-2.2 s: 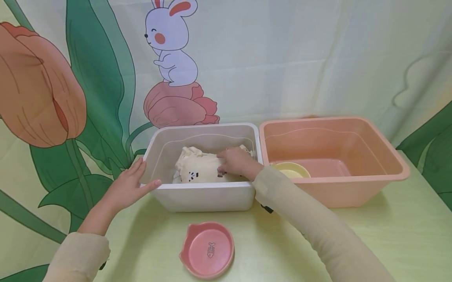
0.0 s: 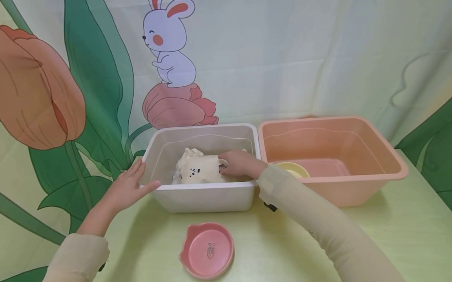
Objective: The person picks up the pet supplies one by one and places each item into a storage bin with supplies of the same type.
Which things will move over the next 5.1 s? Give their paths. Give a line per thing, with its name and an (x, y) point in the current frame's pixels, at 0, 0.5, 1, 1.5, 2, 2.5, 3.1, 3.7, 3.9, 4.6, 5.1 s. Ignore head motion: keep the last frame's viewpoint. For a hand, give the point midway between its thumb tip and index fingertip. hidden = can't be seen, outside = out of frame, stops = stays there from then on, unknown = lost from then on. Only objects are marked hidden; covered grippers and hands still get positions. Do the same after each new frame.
right hand: (215, 162) (215, 161) (217, 159) (215, 162) (219, 163) (223, 165) (223, 170) (223, 175) (223, 177) (222, 185) (222, 193)

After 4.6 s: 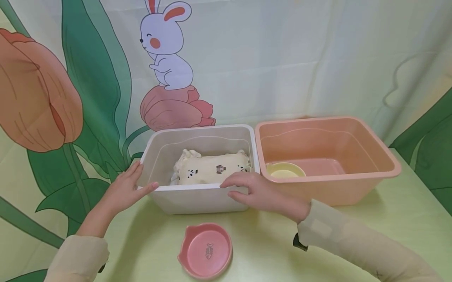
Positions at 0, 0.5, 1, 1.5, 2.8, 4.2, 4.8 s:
right hand: (219, 186) (219, 194) (220, 201) (219, 207) (218, 215) stops

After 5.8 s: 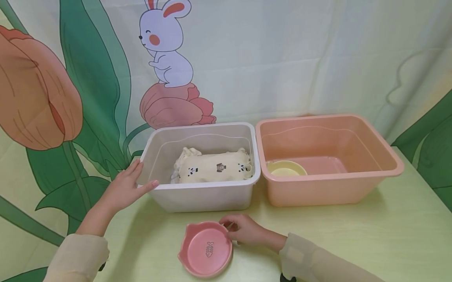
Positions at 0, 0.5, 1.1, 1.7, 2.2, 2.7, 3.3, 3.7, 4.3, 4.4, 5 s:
pink cat-ear pet bowl: (207, 249) (207, 249) (207, 249) (207, 249) (207, 249) (207, 250) (209, 249) (212, 250) (215, 251) (216, 251) (224, 251)
right hand: (216, 220) (216, 220) (216, 221) (216, 220) (217, 220) (217, 220) (218, 220) (220, 220) (222, 220) (222, 220) (229, 218)

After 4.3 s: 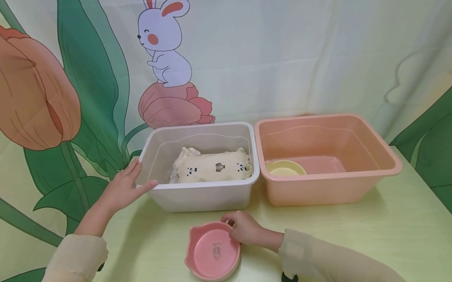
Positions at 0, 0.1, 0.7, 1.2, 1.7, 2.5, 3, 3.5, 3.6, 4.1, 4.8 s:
pink cat-ear pet bowl: (214, 251) (215, 251) (224, 251) (229, 251) (235, 249) (241, 246) (246, 245) (250, 242) (251, 242) (258, 239) (264, 233)
right hand: (221, 219) (222, 219) (228, 218) (233, 218) (238, 215) (242, 212) (245, 211) (249, 209) (250, 208) (256, 205) (261, 200)

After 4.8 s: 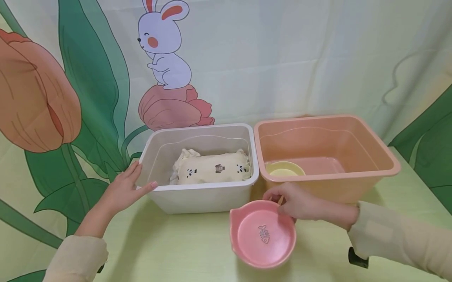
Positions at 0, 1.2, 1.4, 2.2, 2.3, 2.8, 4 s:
pink cat-ear pet bowl: (263, 233) (270, 220) (270, 217) (273, 203) (274, 202) (276, 189) (280, 174)
right hand: (261, 201) (266, 188) (266, 185) (269, 174) (269, 172) (274, 162) (277, 149)

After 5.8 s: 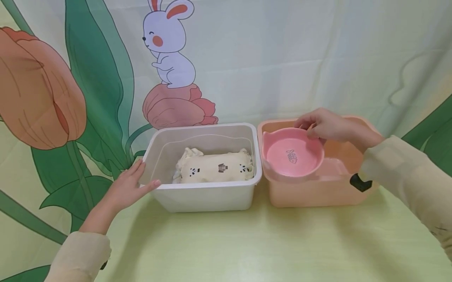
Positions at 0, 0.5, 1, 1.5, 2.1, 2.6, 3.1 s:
pink cat-ear pet bowl: (293, 154) (294, 150) (296, 146) (299, 143) (302, 143) (302, 142) hidden
right hand: (287, 133) (288, 130) (290, 128) (293, 127) stops

